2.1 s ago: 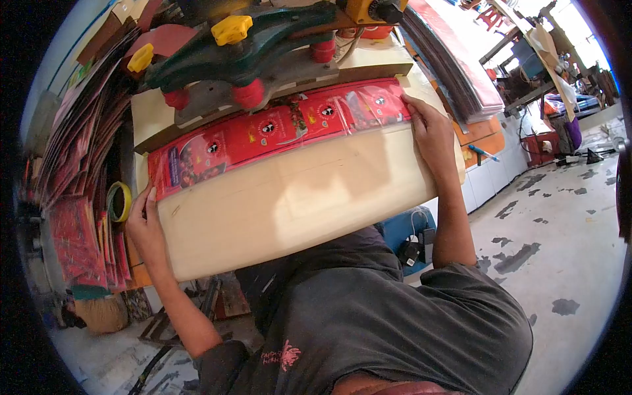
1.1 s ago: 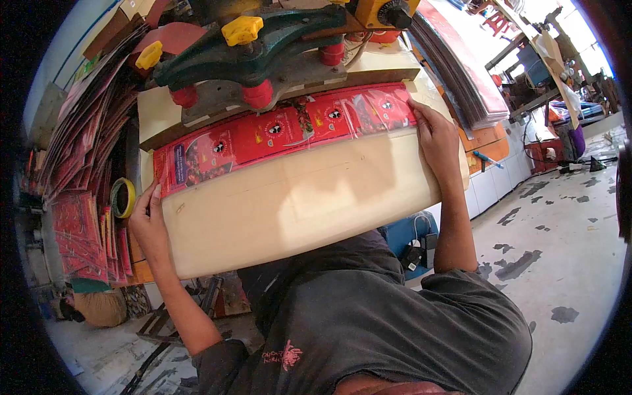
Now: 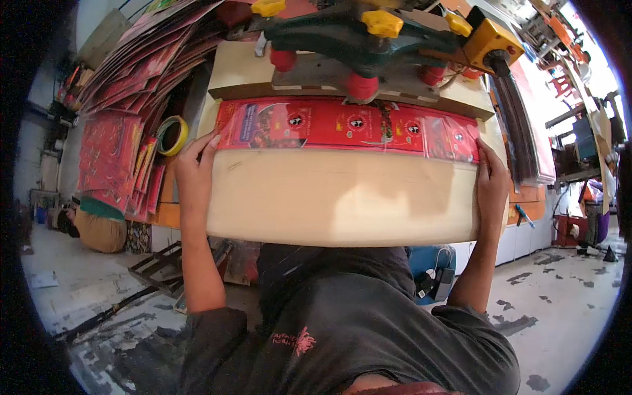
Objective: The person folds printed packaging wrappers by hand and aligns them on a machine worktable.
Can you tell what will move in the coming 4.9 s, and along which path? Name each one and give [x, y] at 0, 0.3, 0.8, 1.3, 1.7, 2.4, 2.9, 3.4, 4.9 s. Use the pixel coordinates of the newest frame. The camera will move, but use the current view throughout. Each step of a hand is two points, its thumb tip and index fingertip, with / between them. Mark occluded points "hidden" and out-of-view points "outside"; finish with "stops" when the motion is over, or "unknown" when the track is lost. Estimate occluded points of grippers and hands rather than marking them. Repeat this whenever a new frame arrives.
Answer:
long red printed wrapper in clear plastic: [367, 125] [369, 124] [378, 125] [379, 125] [379, 124] [379, 127] [376, 125] [375, 124] [340, 245]
left hand: [215, 140]/[213, 133] [215, 140]/[213, 133] [217, 138]/[215, 132] [216, 138]/[215, 131] [216, 139]/[214, 130] [215, 136]/[212, 128] [228, 115]/[222, 109] [229, 117]/[222, 109] [222, 196]/[220, 183]
right hand: [484, 154]/[482, 141] [484, 153]/[482, 139] [487, 154]/[485, 142] [485, 154]/[484, 141] [485, 155]/[484, 140] [489, 151]/[486, 141] [481, 135]/[481, 129] [480, 134]/[481, 130] [455, 195]/[435, 194]

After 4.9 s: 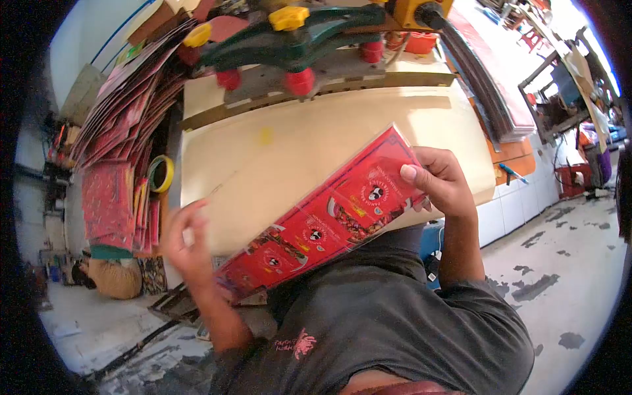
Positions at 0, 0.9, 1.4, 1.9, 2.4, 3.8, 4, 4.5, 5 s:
long red printed wrapper in clear plastic: [308, 237] [304, 256] [308, 252] [312, 263] [335, 263] [423, 191] [376, 210] [345, 225] [171, 168]
left hand: [203, 214]/[201, 203] [334, 188]/[327, 188] [338, 213]/[323, 204] [337, 258]/[316, 249] [297, 299]/[297, 281] [91, 244]/[80, 243] [219, 221]/[213, 196] [307, 235]/[311, 224] [172, 222]/[167, 200]
right hand: [407, 166]/[392, 170] [378, 208]/[371, 208] [381, 229]/[374, 218] [380, 242]/[363, 233] [420, 237]/[394, 222] [533, 135]/[526, 119] [515, 122]/[501, 109] [488, 134]/[461, 128] [522, 369]/[505, 368]

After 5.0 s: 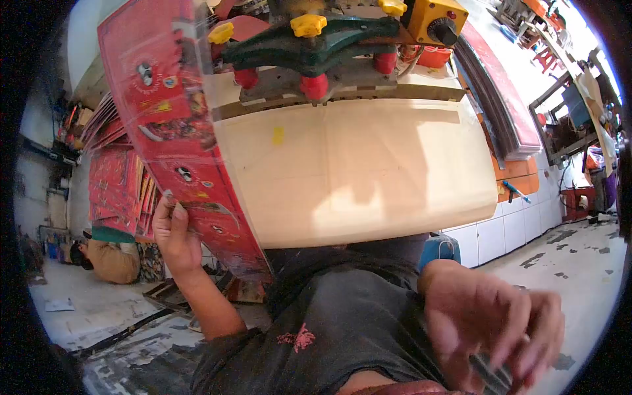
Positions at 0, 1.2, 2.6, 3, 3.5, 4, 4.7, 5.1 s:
long red printed wrapper in clear plastic: [183, 158] [172, 233] [276, 182] [316, 176] [312, 182] [319, 132] [321, 129] [316, 132]
left hand: [179, 210]/[176, 188] [138, 233]/[140, 212] [154, 210]/[155, 197] [177, 206]/[170, 196] [179, 197]/[177, 189] [211, 140]/[207, 132] [207, 142]/[204, 139] [212, 139]/[209, 135]
right hand: [507, 379]/[490, 377] [420, 393]/[420, 390] [465, 155]/[458, 145] [504, 155]/[494, 140] [474, 166]/[472, 162] [447, 121]/[448, 116] stops

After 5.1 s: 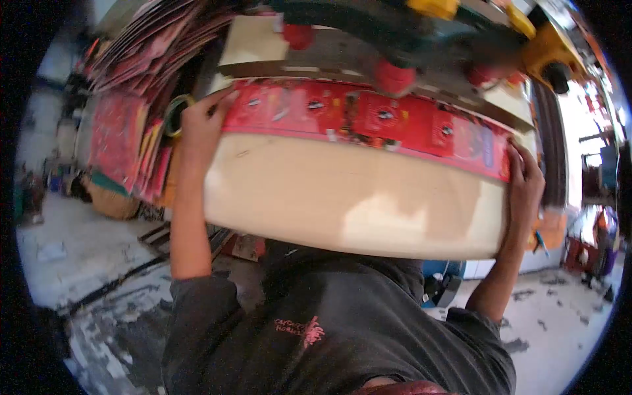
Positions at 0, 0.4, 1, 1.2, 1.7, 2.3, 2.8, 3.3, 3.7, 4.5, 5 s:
left hand: [232, 96]/[230, 89] [231, 96]/[230, 89] [230, 97]/[228, 88] [231, 97]/[228, 91] [231, 96]/[229, 89] [233, 95]/[231, 89] [234, 96]/[231, 91] [231, 99]/[225, 94] [220, 124]/[219, 117] stops
right hand: [513, 149]/[513, 142] [514, 148]/[514, 140] [515, 149]/[514, 141] [514, 151]/[514, 144] [515, 150]/[512, 142] [516, 152]/[516, 144] [516, 152]/[516, 145] [517, 152]/[518, 144] [516, 172]/[514, 157] stops

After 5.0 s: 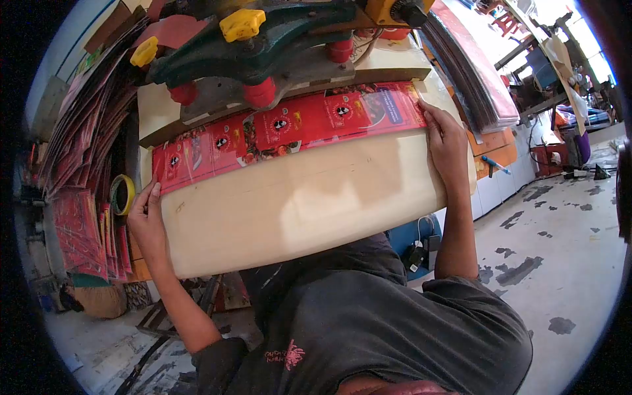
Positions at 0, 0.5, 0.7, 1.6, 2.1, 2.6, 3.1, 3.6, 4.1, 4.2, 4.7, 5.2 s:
long red printed wrapper in clear plastic: [270, 130] [269, 129] [269, 129] [270, 130] [270, 130] [270, 130] [269, 128] [268, 129] [267, 131] [266, 132] [269, 139] [272, 163]
left hand: [156, 186]/[153, 180] [155, 187]/[152, 183] [156, 186]/[153, 181] [155, 187]/[152, 181] [156, 187]/[153, 181] [152, 174]/[151, 165] [160, 164]/[155, 153] [159, 164]/[152, 153] [150, 170]/[141, 155] [149, 172]/[142, 157] [146, 177]/[145, 167] [126, 190]/[130, 182]
right hand: [429, 115]/[423, 102] [431, 115]/[425, 104] [430, 114]/[425, 104] [428, 115]/[425, 104] [428, 115]/[425, 105] [427, 105]/[424, 96] [418, 97]/[417, 90] [421, 96]/[419, 84] [429, 94]/[428, 78] [429, 95]/[427, 79] [431, 98]/[428, 83] [418, 104]/[416, 86]

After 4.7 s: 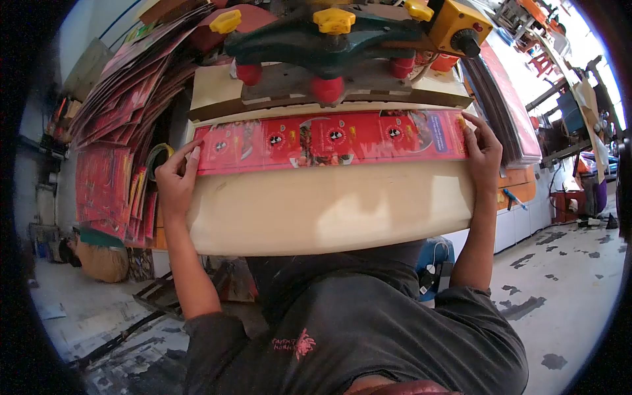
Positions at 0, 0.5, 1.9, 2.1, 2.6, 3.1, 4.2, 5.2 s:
long red printed wrapper in clear plastic: [325, 139] [317, 163] [296, 271] [295, 270] [296, 267] [301, 272] [325, 294] [372, 254]
left hand: [195, 150]/[196, 140] [173, 156]/[177, 151] [347, 199]/[328, 186] [343, 183]/[326, 174] [337, 185]/[328, 186] [346, 237]/[328, 232] [324, 363]/[322, 343] [66, 256]/[74, 262]
right hand: [467, 129]/[466, 115] [455, 133]/[456, 116] [373, 204]/[377, 149] [367, 208]/[364, 162] [363, 224]/[356, 194] [367, 249]/[358, 234] [383, 306]/[350, 308] [528, 243]/[520, 223]

